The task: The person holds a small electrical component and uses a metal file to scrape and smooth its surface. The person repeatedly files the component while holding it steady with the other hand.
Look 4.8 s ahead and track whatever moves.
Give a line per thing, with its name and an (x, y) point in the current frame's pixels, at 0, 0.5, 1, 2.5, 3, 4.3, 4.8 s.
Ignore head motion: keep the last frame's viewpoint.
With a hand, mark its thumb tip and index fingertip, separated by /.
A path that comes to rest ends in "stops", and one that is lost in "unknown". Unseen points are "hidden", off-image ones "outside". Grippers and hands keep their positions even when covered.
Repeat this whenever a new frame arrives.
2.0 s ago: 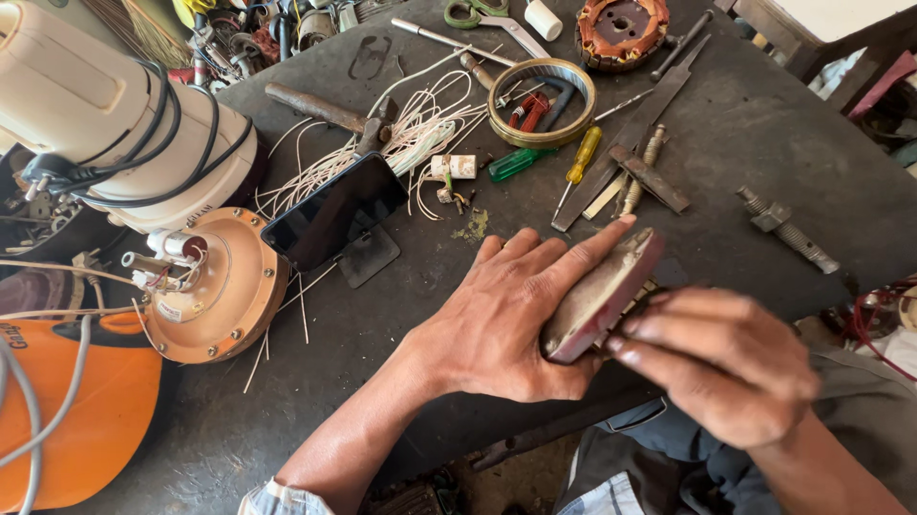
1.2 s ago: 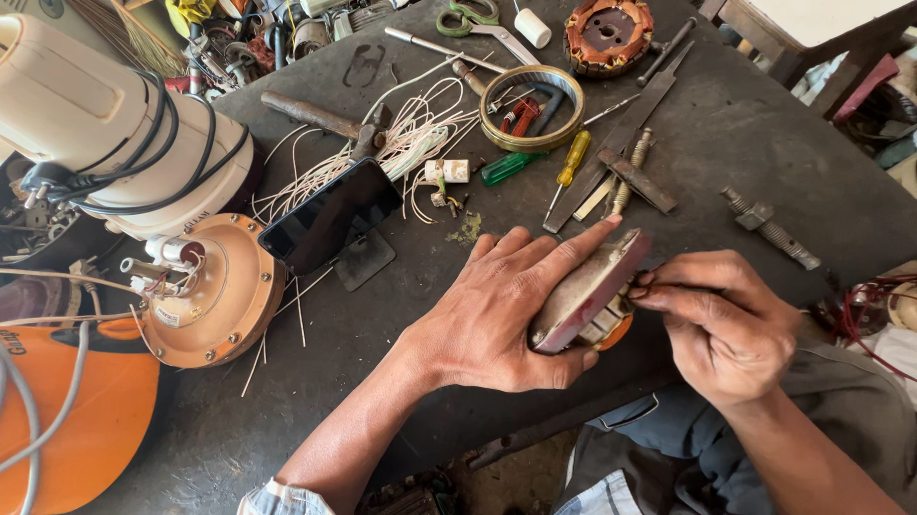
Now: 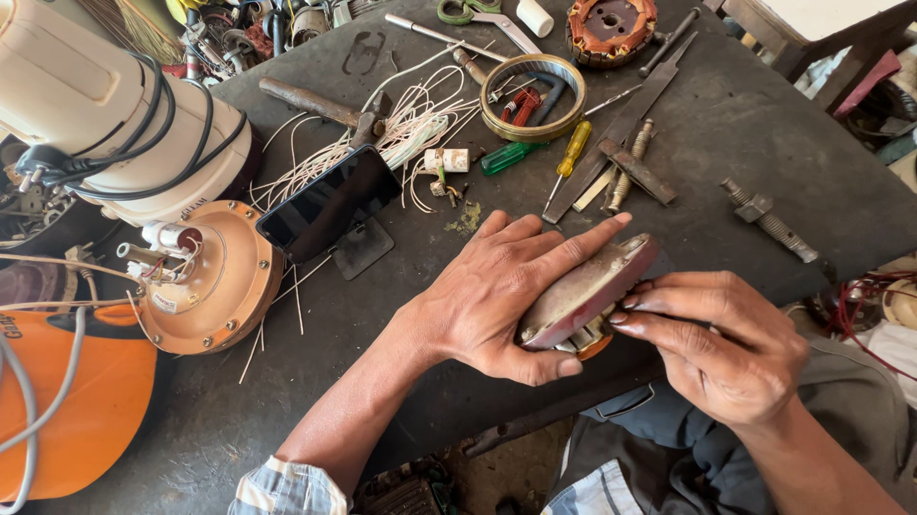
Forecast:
round motor stator with maroon cover: (590, 295) (593, 294) (595, 293) (613, 261) (592, 307) (563, 269) (578, 277)
left hand: (574, 370)/(608, 210) (563, 367)/(614, 208) (566, 364)/(614, 206) (615, 311)/(609, 207) (586, 338)/(556, 273) (534, 343)/(567, 202) (544, 352)/(584, 208)
right hand: (627, 323)/(631, 318) (639, 309)/(636, 307) (666, 281)/(651, 278) (647, 244)/(639, 235) (641, 289)/(644, 279) (604, 268)/(608, 256) (635, 275)/(635, 263)

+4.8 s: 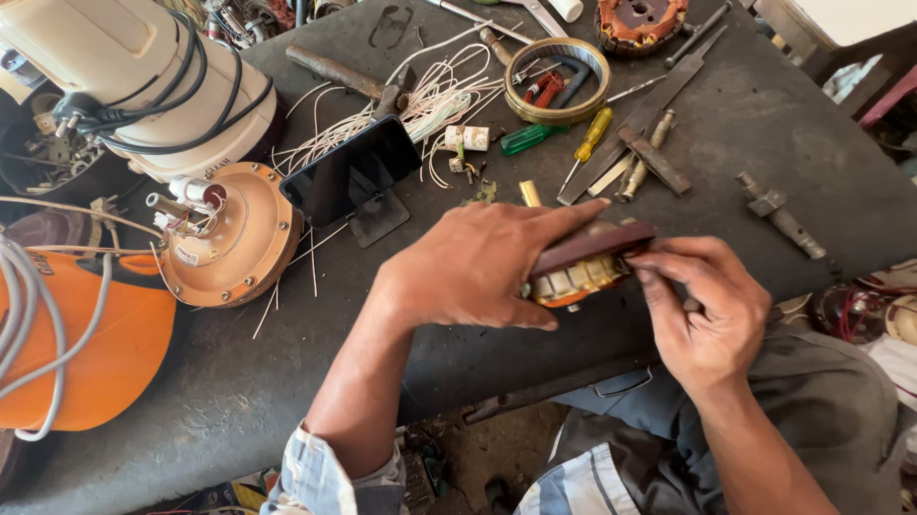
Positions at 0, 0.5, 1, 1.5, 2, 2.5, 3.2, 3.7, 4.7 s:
round motor stator with maroon cover: (587, 260) (590, 282) (594, 287) (588, 292) (594, 284) stops
left hand: (548, 332)/(598, 193) (558, 353)/(591, 223) (552, 359)/(587, 232) (546, 368)/(585, 234) (572, 359)/(588, 229) (570, 358)/(585, 232) (575, 361)/(586, 232) (584, 358)/(584, 233) (590, 356)/(585, 235)
right hand: (642, 265)/(644, 253) (644, 294)/(652, 280) (636, 304)/(640, 289) (634, 301)/(644, 292) (616, 306)/(628, 299) (620, 309)/(628, 301) (621, 316)/(627, 314) (625, 304)/(633, 303) (632, 310)/(627, 309)

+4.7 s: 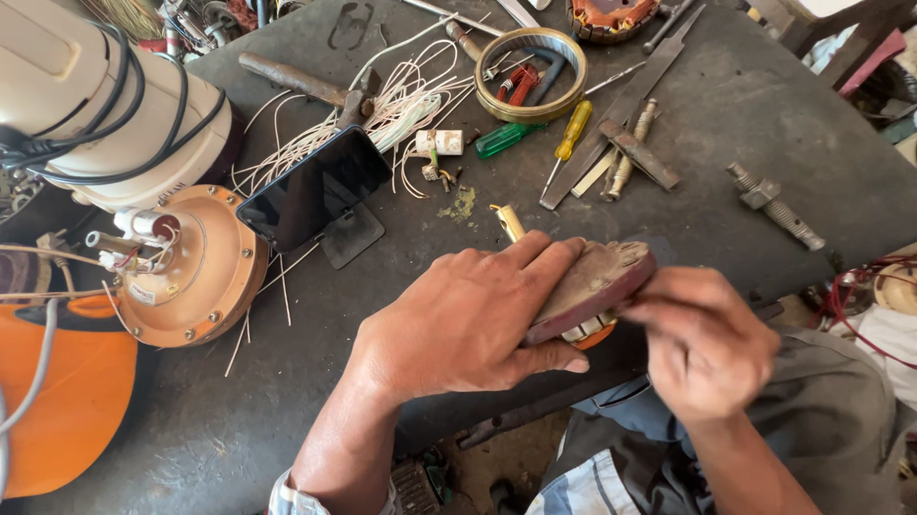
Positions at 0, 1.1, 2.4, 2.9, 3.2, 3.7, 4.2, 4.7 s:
small dark metal file: hidden hidden hidden (611, 304) (611, 308) (593, 317) (628, 284) (618, 297)
right hand: (626, 313)/(621, 313) (634, 289)/(639, 288) (632, 299)/(635, 301) (619, 300)/(627, 304) (619, 303)/(623, 308) (608, 315)/(614, 319) (637, 282)/(644, 281) (623, 301)/(625, 307)

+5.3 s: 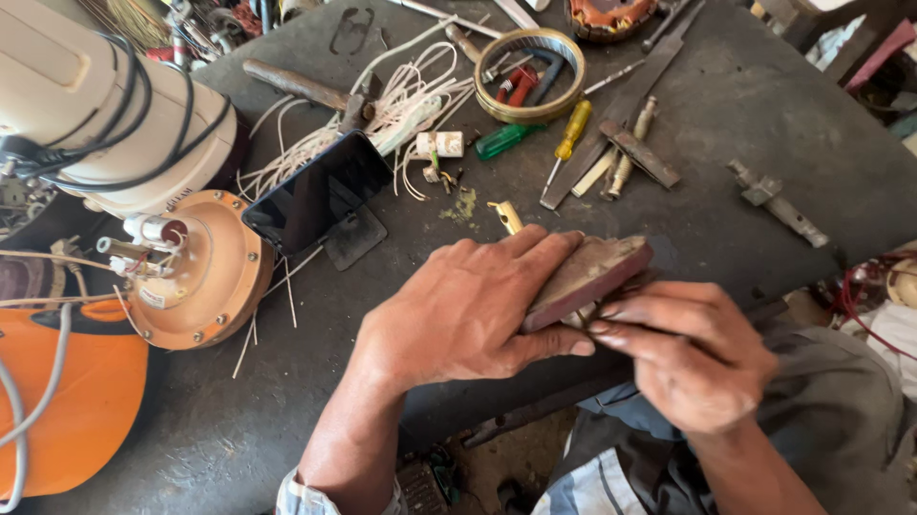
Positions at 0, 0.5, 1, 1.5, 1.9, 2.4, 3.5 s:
small dark metal file: (599, 318) (618, 302) (623, 293) (628, 290) (623, 293) (593, 314) (590, 314)
right hand: (608, 321)/(617, 325) (627, 317)/(663, 316) (629, 320)/(667, 317) (637, 298)/(689, 301) (633, 305)/(687, 306) (626, 312)/(679, 314) (618, 325)/(653, 324)

